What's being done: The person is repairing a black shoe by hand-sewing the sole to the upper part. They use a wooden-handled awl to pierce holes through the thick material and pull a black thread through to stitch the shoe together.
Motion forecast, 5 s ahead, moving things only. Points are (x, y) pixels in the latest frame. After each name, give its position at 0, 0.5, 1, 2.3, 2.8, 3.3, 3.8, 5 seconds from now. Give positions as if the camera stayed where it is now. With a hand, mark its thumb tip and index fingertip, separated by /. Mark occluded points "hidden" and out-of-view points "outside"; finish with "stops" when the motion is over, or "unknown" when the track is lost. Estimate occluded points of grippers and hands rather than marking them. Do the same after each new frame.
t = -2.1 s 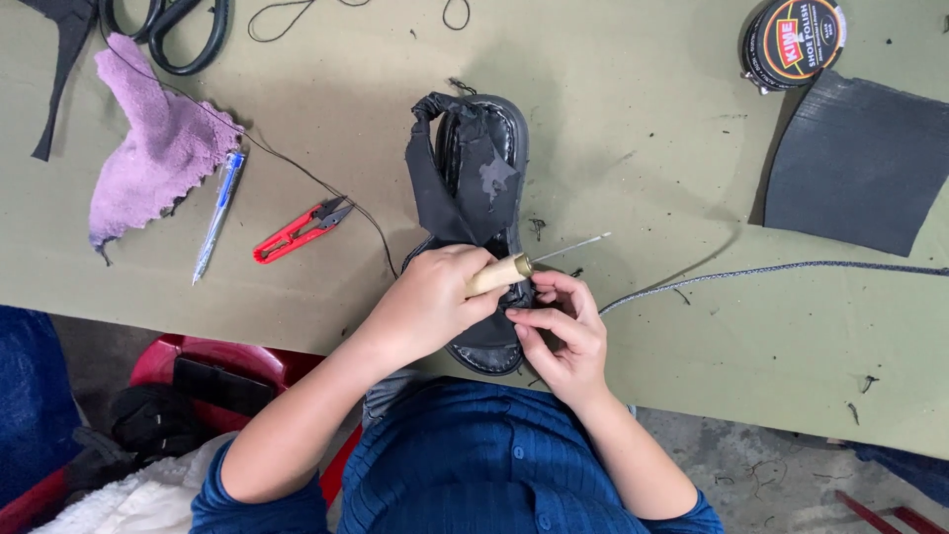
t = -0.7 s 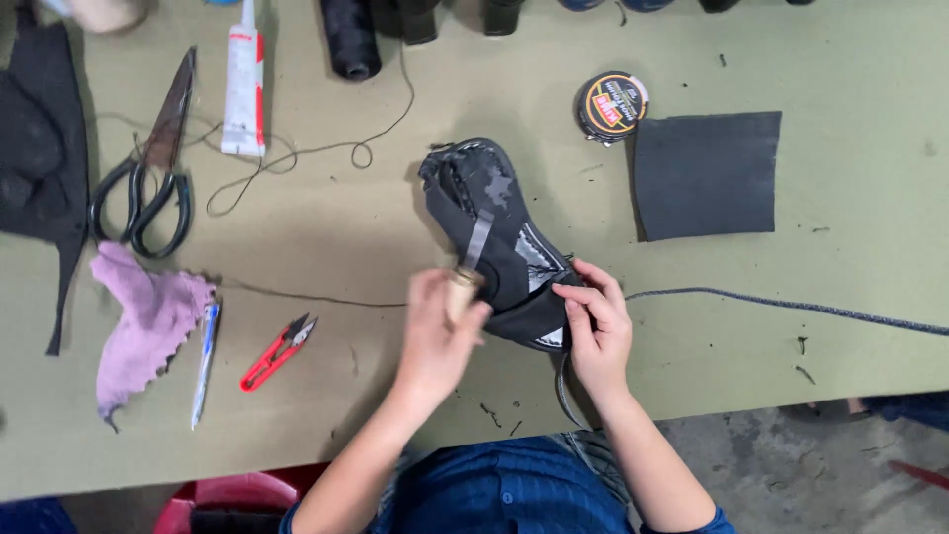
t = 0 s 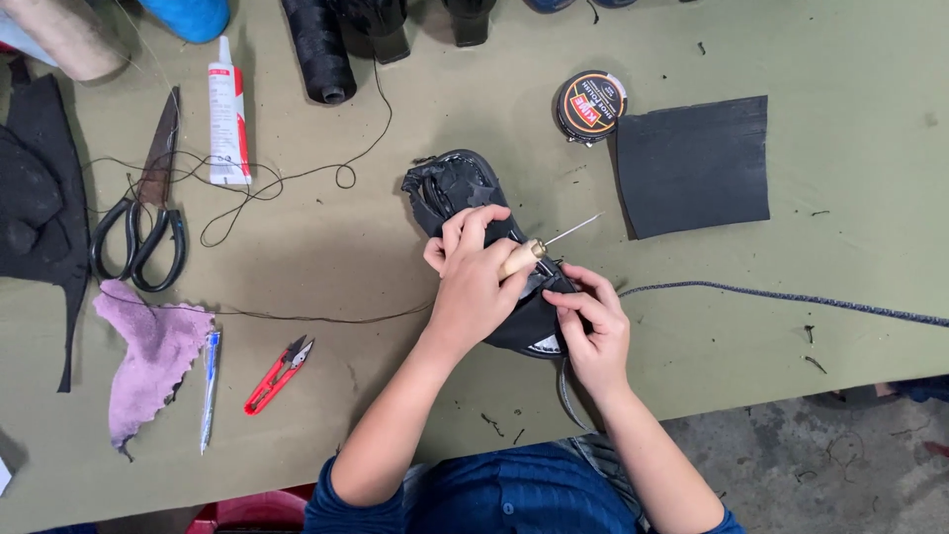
wooden-handled awl: (529, 254) (539, 234) (476, 348) (529, 240) (520, 228) (502, 252) (476, 343) (501, 341)
left hand: (530, 268)/(518, 263) (546, 253)/(529, 253) (471, 366)/(473, 351) (536, 265)/(517, 265) (538, 255)/(513, 264) (502, 272)/(514, 256) (480, 349)/(486, 319) (504, 356)/(489, 359)
right hand: (563, 302)/(546, 291) (564, 304)/(549, 295) (566, 303)/(551, 300) (562, 305)/(549, 299) (561, 305)/(549, 298) (560, 306)/(561, 280) (534, 285)/(539, 271) (535, 280)/(538, 274)

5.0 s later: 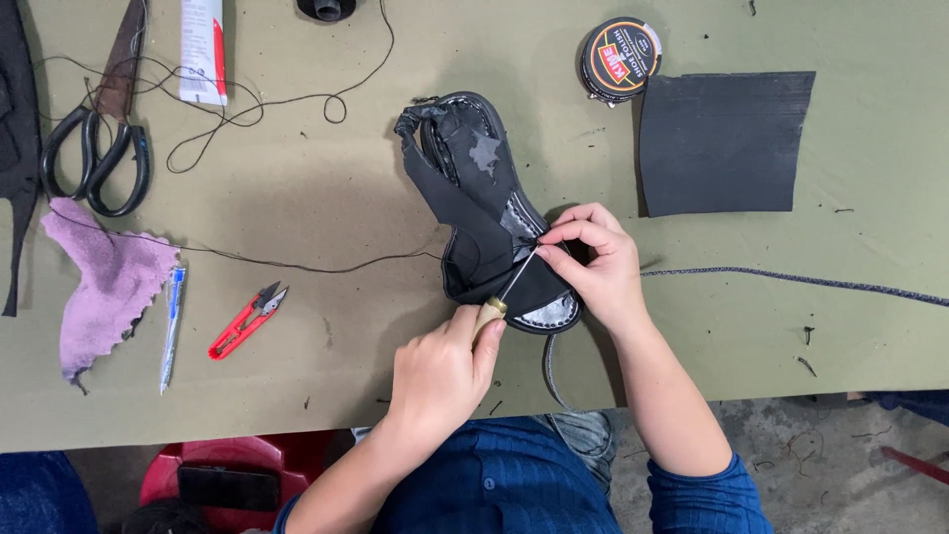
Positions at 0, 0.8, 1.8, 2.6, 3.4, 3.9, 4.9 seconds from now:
black sandal: (486, 215) (485, 216) (486, 215) (485, 214) (483, 214) (483, 214) (469, 223)
left hand: (495, 325)/(478, 327) (497, 319)/(482, 329) (501, 319)/(502, 331) (501, 316)/(498, 337) (500, 314)/(498, 336) (500, 315)/(499, 336) (475, 329)/(475, 341)
right hand: (538, 248)/(542, 241) (535, 251)/(541, 243) (540, 244)/(549, 241) (540, 244)/(551, 241) (539, 247)/(549, 243) (542, 245)/(550, 242) (515, 273)/(519, 261)

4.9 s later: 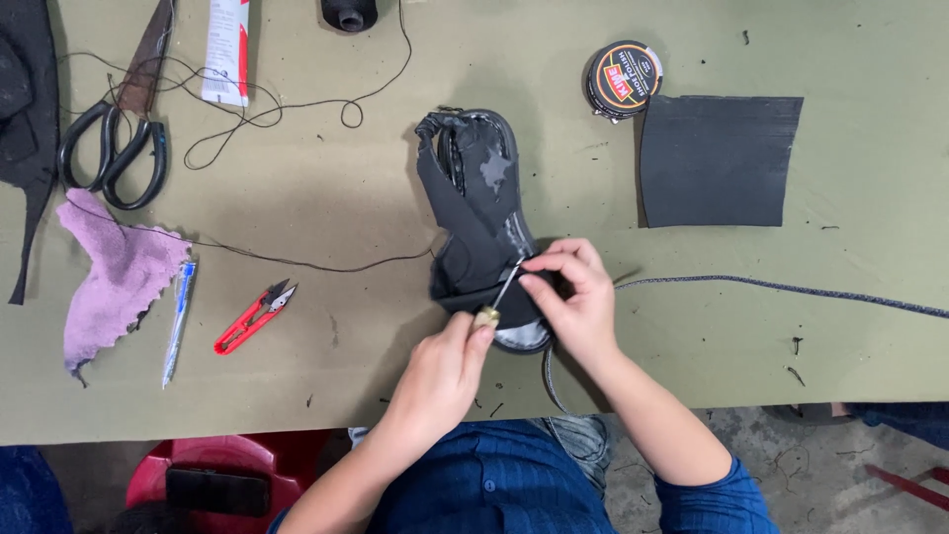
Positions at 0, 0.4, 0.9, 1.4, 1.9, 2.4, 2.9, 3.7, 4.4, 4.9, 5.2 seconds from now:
black sandal: (480, 227) (459, 237) stops
wooden-handled awl: (488, 317) (465, 347) (452, 345) (444, 352) (442, 352) (448, 355) stops
black thread: (304, 264) (491, 293) (486, 296) (478, 294) (479, 294) (479, 294) (483, 295) (492, 287) (493, 286) (490, 283) (487, 295)
left hand: (485, 328)/(482, 342) (463, 359)/(459, 379) (458, 374)/(441, 352) (443, 390)/(437, 357) (443, 392)/(437, 359) (448, 395)/(440, 361) stops
right hand: (523, 276)/(527, 265) (490, 300)/(491, 290) (487, 299)/(489, 298) (479, 297)/(480, 295) (483, 297)/(480, 294) (477, 302)/(480, 290) (484, 296)/(487, 296) (493, 289)/(492, 288) (494, 290)/(492, 285) (500, 284)/(491, 278) (487, 303)/(486, 288)

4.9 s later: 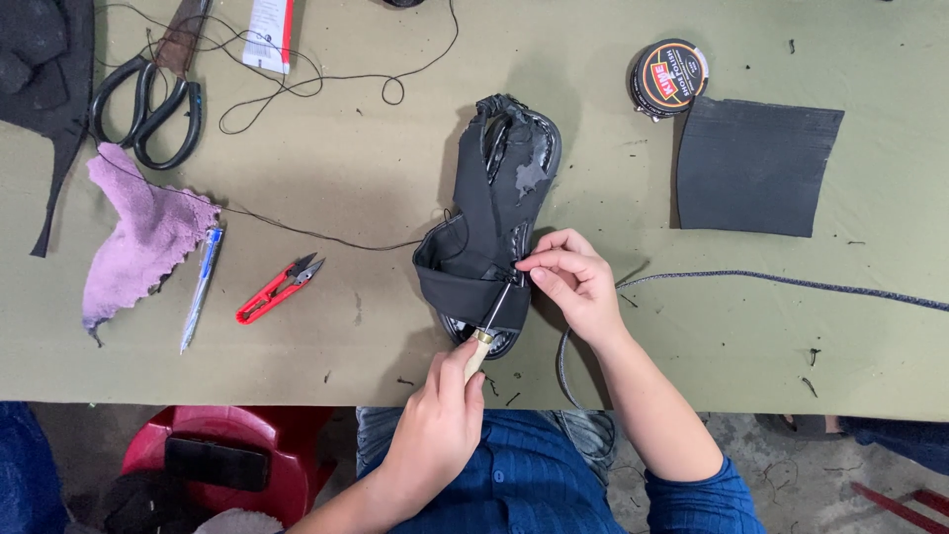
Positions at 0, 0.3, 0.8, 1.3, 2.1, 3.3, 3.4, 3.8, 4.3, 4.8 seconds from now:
wooden-handled awl: (482, 338) (479, 338) (444, 341) (517, 277) (486, 259) (468, 342) (468, 342) (477, 329) (465, 321) (518, 278)
left hand: (479, 383)/(473, 346) (475, 381)/(470, 342) (440, 370)/(431, 337) (506, 285)/(502, 281) (496, 272)/(489, 278) (471, 360)/(452, 335) (471, 361)/(452, 336) (482, 346)/(463, 330) (473, 344)/(459, 322) (515, 289)/(509, 278)
right hand: (532, 271)/(522, 265) (516, 289)/(517, 274) (521, 283)/(522, 280) (523, 282)/(525, 278) (532, 270)/(531, 273) (533, 268)/(535, 268) (534, 269)/(536, 268) (534, 269)/(535, 270) (535, 271)/(532, 272) (528, 273)/(527, 274)

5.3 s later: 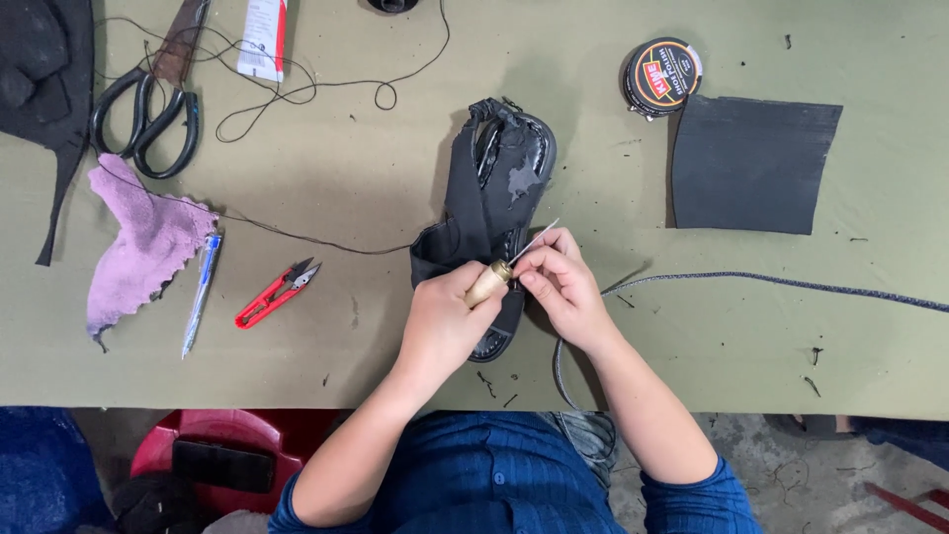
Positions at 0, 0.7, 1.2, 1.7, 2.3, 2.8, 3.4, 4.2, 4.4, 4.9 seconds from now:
right hand: (523, 276)/(518, 275) (518, 277)/(518, 274) (513, 283)/(517, 281) (512, 281)/(518, 282) (509, 287)/(515, 279) (514, 281)/(514, 280) (511, 289)/(515, 281) (516, 282)/(521, 281) (514, 283)/(523, 283) (510, 296)/(517, 281)

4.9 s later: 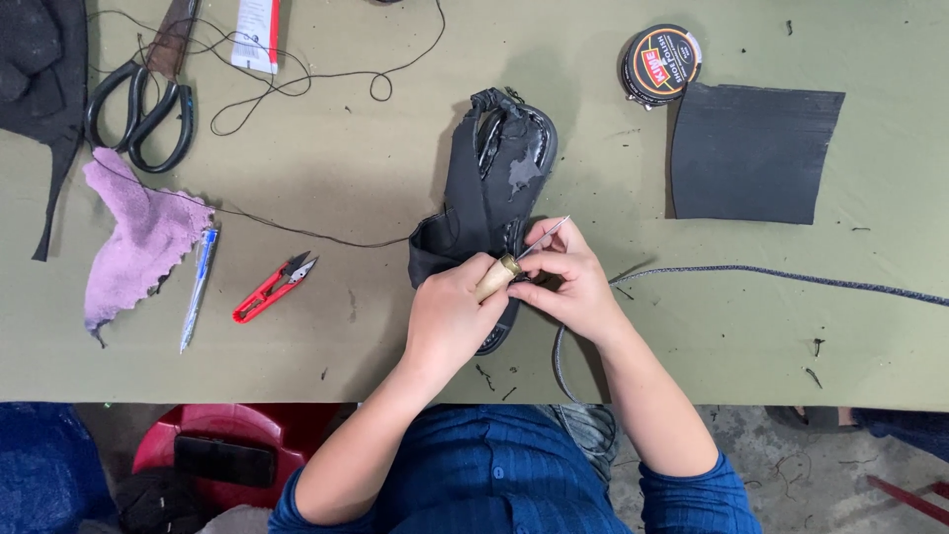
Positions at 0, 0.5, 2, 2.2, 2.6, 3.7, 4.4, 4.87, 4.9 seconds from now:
wooden-handled awl: (504, 268) (503, 265) (500, 266) (461, 289) (472, 348) (475, 332) stops
black thread: (515, 277) (513, 277) (515, 278) (520, 274) (518, 273) (518, 271) (495, 290) stops
left hand: (500, 285)/(502, 281) (496, 285)/(500, 281) (497, 284)/(496, 277) (469, 317)/(469, 298) (468, 375)/(466, 358) (472, 363)/(465, 342) (472, 377)/(483, 342) (470, 386)/(491, 343) (471, 386)/(492, 342)
right hand: (508, 289)/(514, 273) (508, 287)/(518, 279) (518, 279)/(525, 269) (526, 270)/(532, 256) (526, 270)/(534, 256) (524, 273)/(527, 264) (503, 290)/(501, 286) (507, 293)/(506, 298) (506, 293)/(505, 298)

